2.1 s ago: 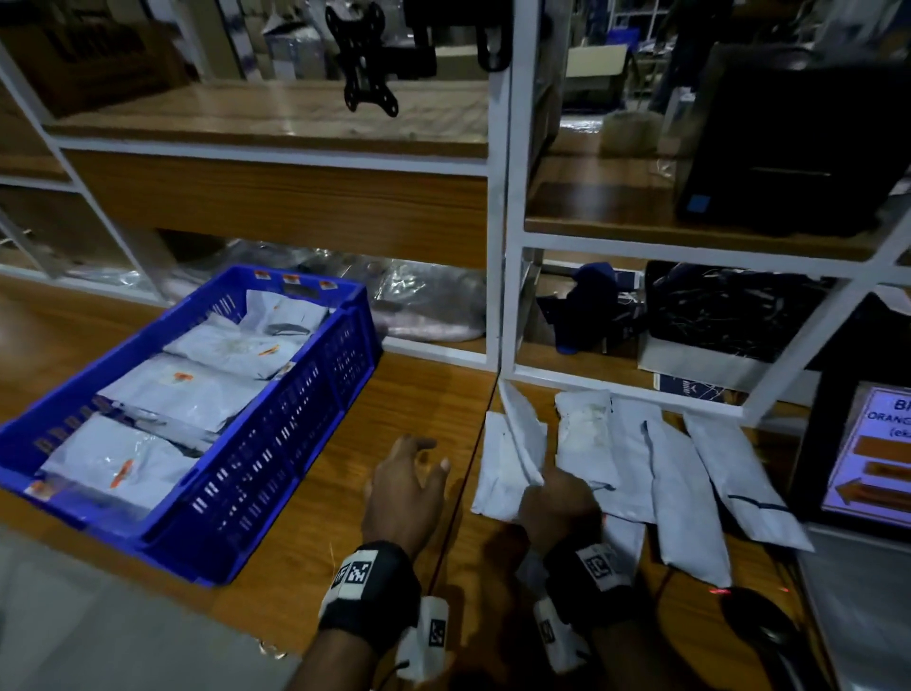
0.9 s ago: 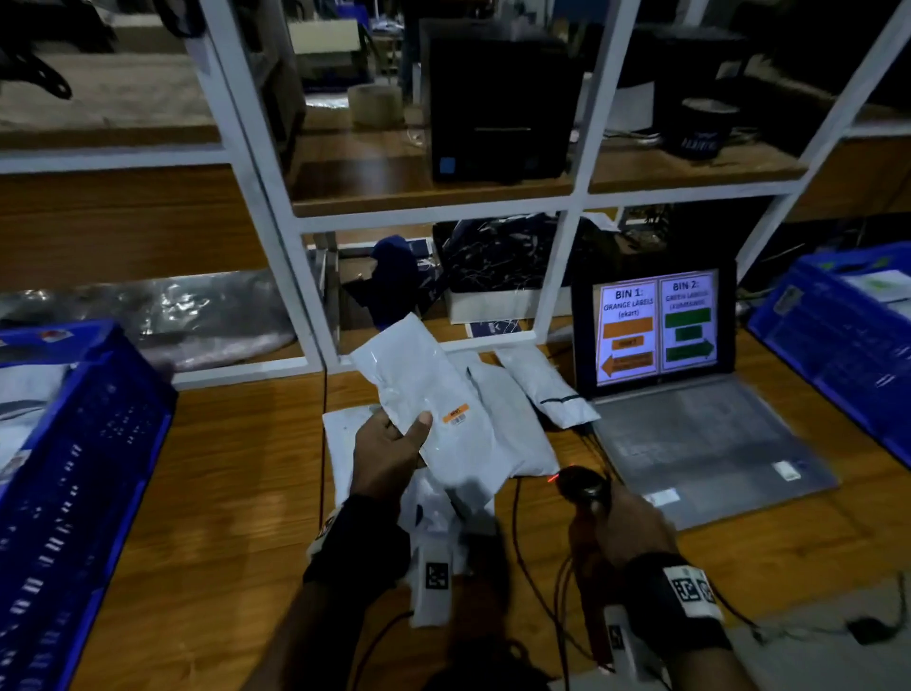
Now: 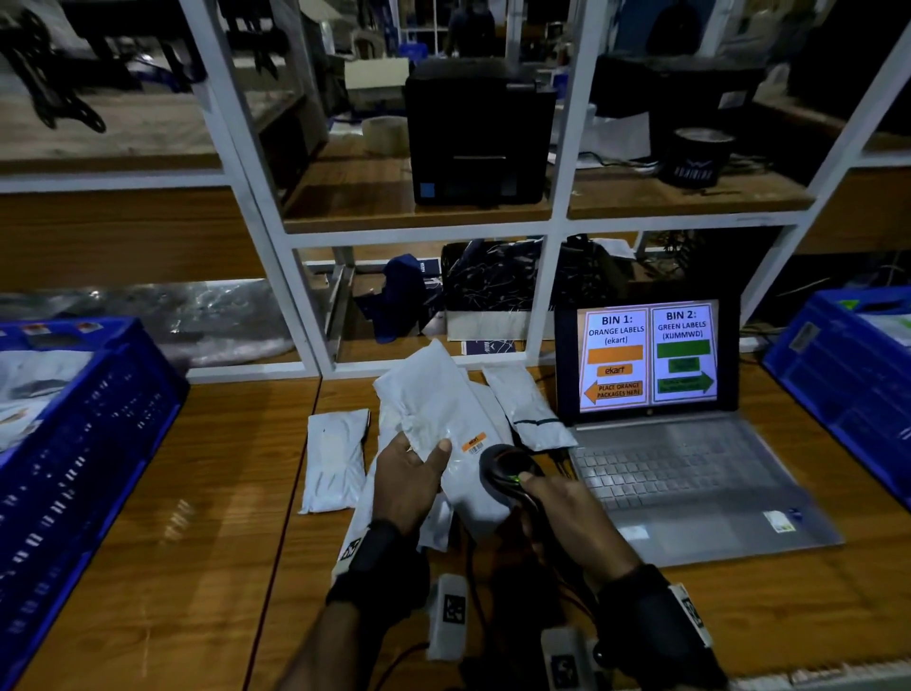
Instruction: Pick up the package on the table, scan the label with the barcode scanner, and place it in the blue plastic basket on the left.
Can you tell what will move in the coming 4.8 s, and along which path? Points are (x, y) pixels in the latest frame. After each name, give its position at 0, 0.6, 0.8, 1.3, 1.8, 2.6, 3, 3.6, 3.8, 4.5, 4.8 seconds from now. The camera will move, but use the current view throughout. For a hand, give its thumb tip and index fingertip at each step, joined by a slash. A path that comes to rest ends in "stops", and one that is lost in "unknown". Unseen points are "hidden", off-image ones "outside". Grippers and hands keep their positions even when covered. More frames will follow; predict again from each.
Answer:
long white package with orange label: (448, 432) (446, 431) (443, 431) (443, 433) (455, 428) (76, 508) outside outside outside outside outside
black handheld barcode scanner: (515, 482) (507, 483) (532, 481) (566, 521) (567, 528) stops
left hand: (448, 434)/(440, 422) (435, 440)/(431, 425) (434, 442)/(429, 426) (448, 445)/(441, 431) (459, 446)/(448, 422) outside outside outside outside outside outside
right hand: (523, 474)/(520, 511) (513, 476)/(508, 511) (533, 479)/(536, 511) (576, 558)/(577, 527) (580, 497)/(584, 442) (55, 537)/(62, 508) outside outside outside outside outside

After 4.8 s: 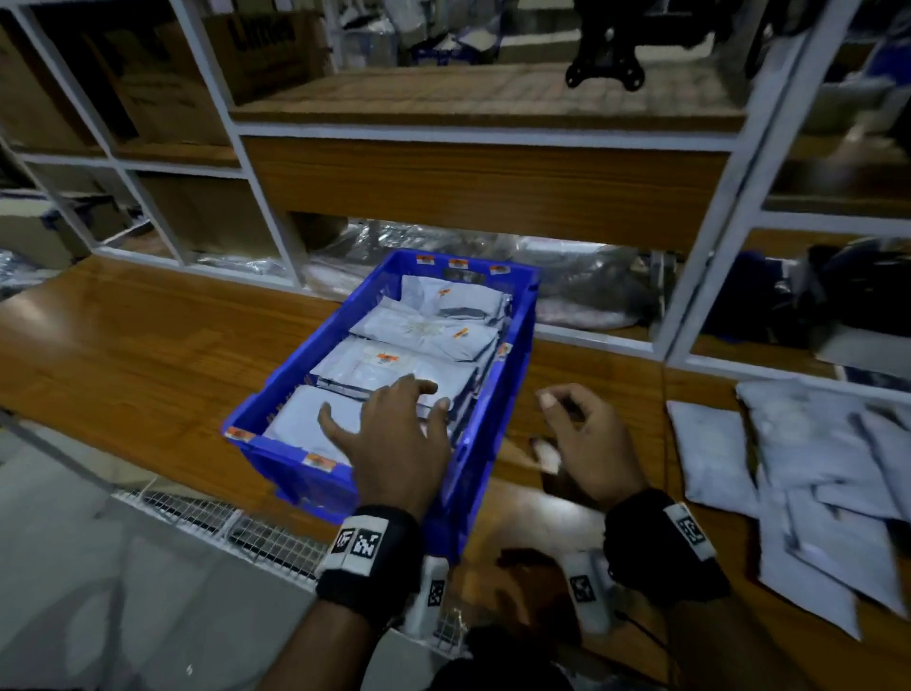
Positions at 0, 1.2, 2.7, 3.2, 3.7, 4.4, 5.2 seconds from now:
small white package with orange label: (713, 456) (714, 463) outside outside outside outside outside
left hand: (437, 398)/(431, 391) (659, 478)/(631, 494) outside outside outside outside outside
right hand: (545, 397)/(536, 402) (745, 462)/(748, 454) outside outside outside outside outside

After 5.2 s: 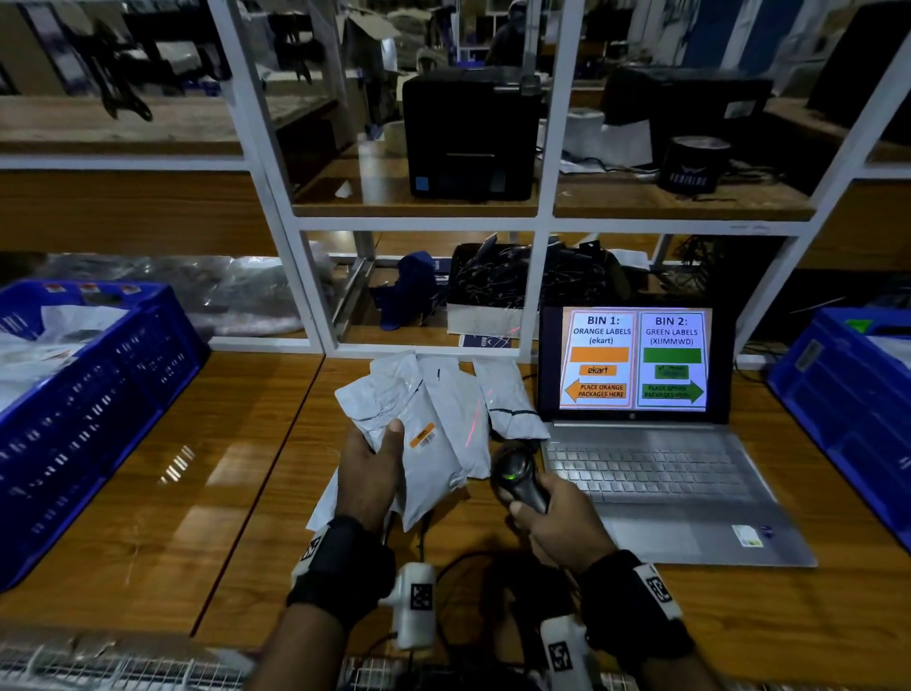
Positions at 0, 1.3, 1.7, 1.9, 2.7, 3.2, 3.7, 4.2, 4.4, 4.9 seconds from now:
small white package with orange label: (406, 442) (128, 447) outside outside outside outside stops
white package with orange label and gray patches: (325, 506) (325, 506) (325, 506) (325, 506) (325, 506) (325, 506) (325, 506) (344, 481) (320, 474) (286, 431)
black handheld barcode scanner: (518, 477) (523, 507) stops
left hand: (395, 420)/(393, 409) (40, 424)/(42, 425) outside outside outside outside (297, 474)/(287, 471) (352, 490)/(335, 499) (308, 471)/(306, 476) (255, 444)/(271, 431)
right hand: (508, 503)/(513, 494) (97, 462)/(122, 394) outside outside outside (89, 428)/(81, 427) (360, 503)/(365, 483) (403, 490)/(394, 481) (397, 482)/(397, 468) (334, 417)/(339, 405)

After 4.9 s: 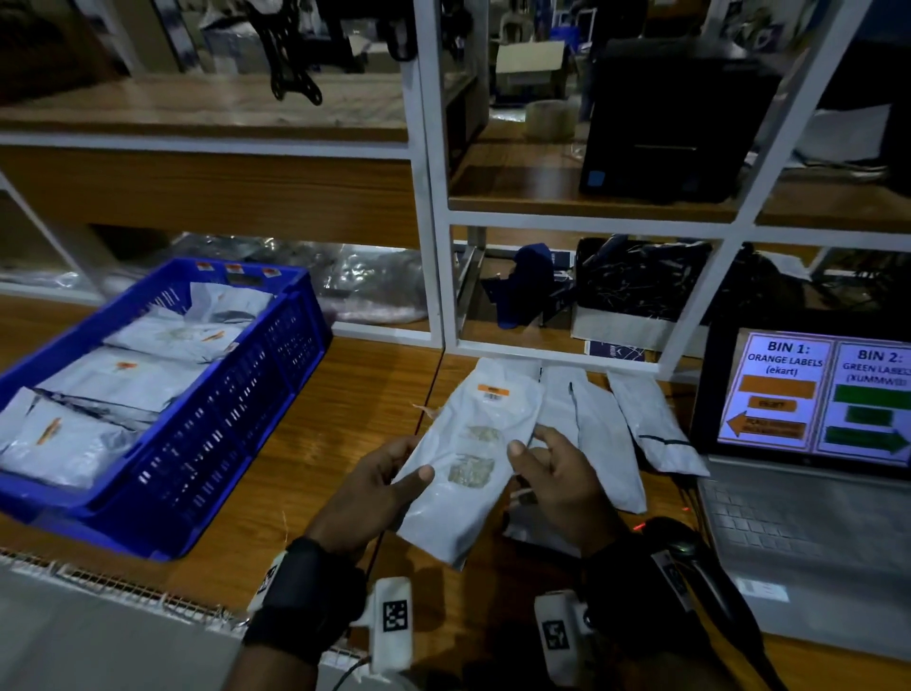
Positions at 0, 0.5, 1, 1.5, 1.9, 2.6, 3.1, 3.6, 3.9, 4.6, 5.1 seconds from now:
white package with orange label and gray patches: (473, 459) (530, 485) (566, 491) (601, 481) (616, 484) (606, 484) (599, 482) (557, 464) (498, 448) (169, 394) (103, 432)
black handheld barcode scanner: (686, 556) (680, 551) (675, 547) (721, 498) (673, 485) (657, 483) (662, 480) (676, 526) (672, 534) hidden hidden
left hand: (434, 465)/(442, 449) (517, 494)/(521, 461) (568, 504)/(558, 470) (604, 500)/(594, 467) (630, 501)/(615, 470) (634, 506)/(614, 469) (614, 506)/(604, 471) (568, 478)/(547, 456) (512, 464)/(494, 442) (148, 405)/(112, 392) (42, 414)/outside
right hand: (512, 443)/(512, 429) (569, 459)/(571, 434) (691, 558)/(703, 573) (733, 500)/(731, 533) (698, 492)/(693, 518) (676, 489)/(684, 515) (683, 487)/(681, 509) (668, 537)/(673, 553) (667, 535)/(683, 552) (189, 417)/(217, 369) (87, 425)/(91, 410)

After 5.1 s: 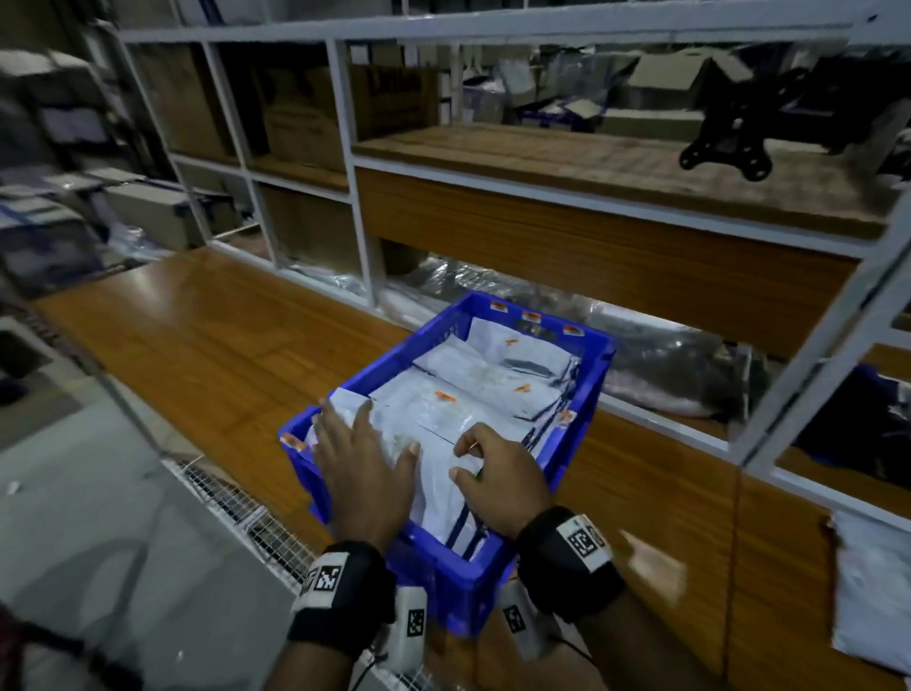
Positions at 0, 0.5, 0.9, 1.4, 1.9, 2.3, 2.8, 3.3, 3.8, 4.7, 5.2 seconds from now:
white package with orange label and gray patches: (424, 463) (427, 472) (432, 474) (428, 471) (378, 457) stops
plump white package with orange label: (873, 587) (873, 587) (873, 587) (873, 587) (873, 587) (873, 587) (873, 587) (875, 603) outside outside outside
left hand: (414, 441)/(364, 400) (416, 456)/(392, 422) (422, 454)/(401, 424) (403, 441)/(410, 416) (464, 459)/(471, 434) (670, 554)/(658, 514) (734, 632)/(674, 578) (739, 629)/(682, 580) (720, 599)/(694, 598) outside outside
right hand: (452, 468)/(460, 454) (439, 486)/(458, 467) (438, 488)/(460, 467) (439, 475)/(455, 464) (514, 460)/(512, 459) (773, 577)/(771, 577) (907, 665)/outside (890, 690)/(889, 636) outside outside outside

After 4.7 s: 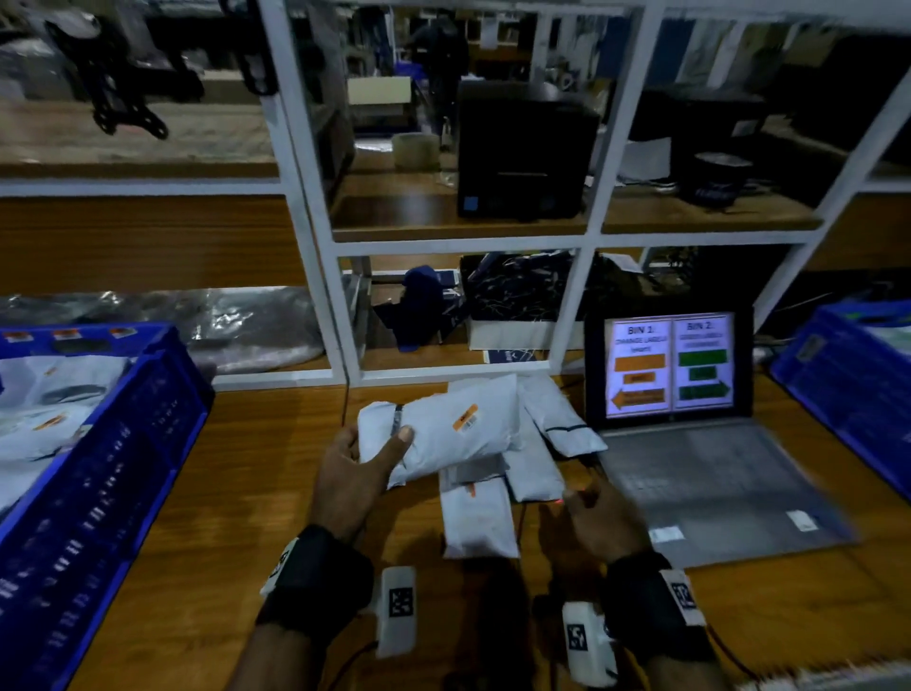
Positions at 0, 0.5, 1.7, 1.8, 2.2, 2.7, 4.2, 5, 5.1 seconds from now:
plump white package with orange label: (441, 427) (505, 432) (499, 453) (499, 453) (496, 458) (487, 470) (47, 375) (97, 378) (101, 382)
black handheld barcode scanner: (581, 506) (592, 505) (585, 473) (585, 474) (585, 477) (597, 515) hidden hidden hidden
left hand: (414, 431)/(395, 416) (498, 442)/(477, 426) (501, 463)/(475, 453) (500, 463)/(475, 456) (503, 465)/(467, 458) (479, 477)/(448, 470) outside (51, 398)/(46, 361) (56, 403)/(51, 366)
right hand: (569, 493)/(580, 503) (598, 520)/(609, 519) (615, 476)/(619, 497) (615, 477)/(617, 498) (614, 478)/(612, 496) (605, 537)/(609, 531) (25, 392)/(47, 336) (89, 388)/(64, 354) (95, 393)/(68, 357)

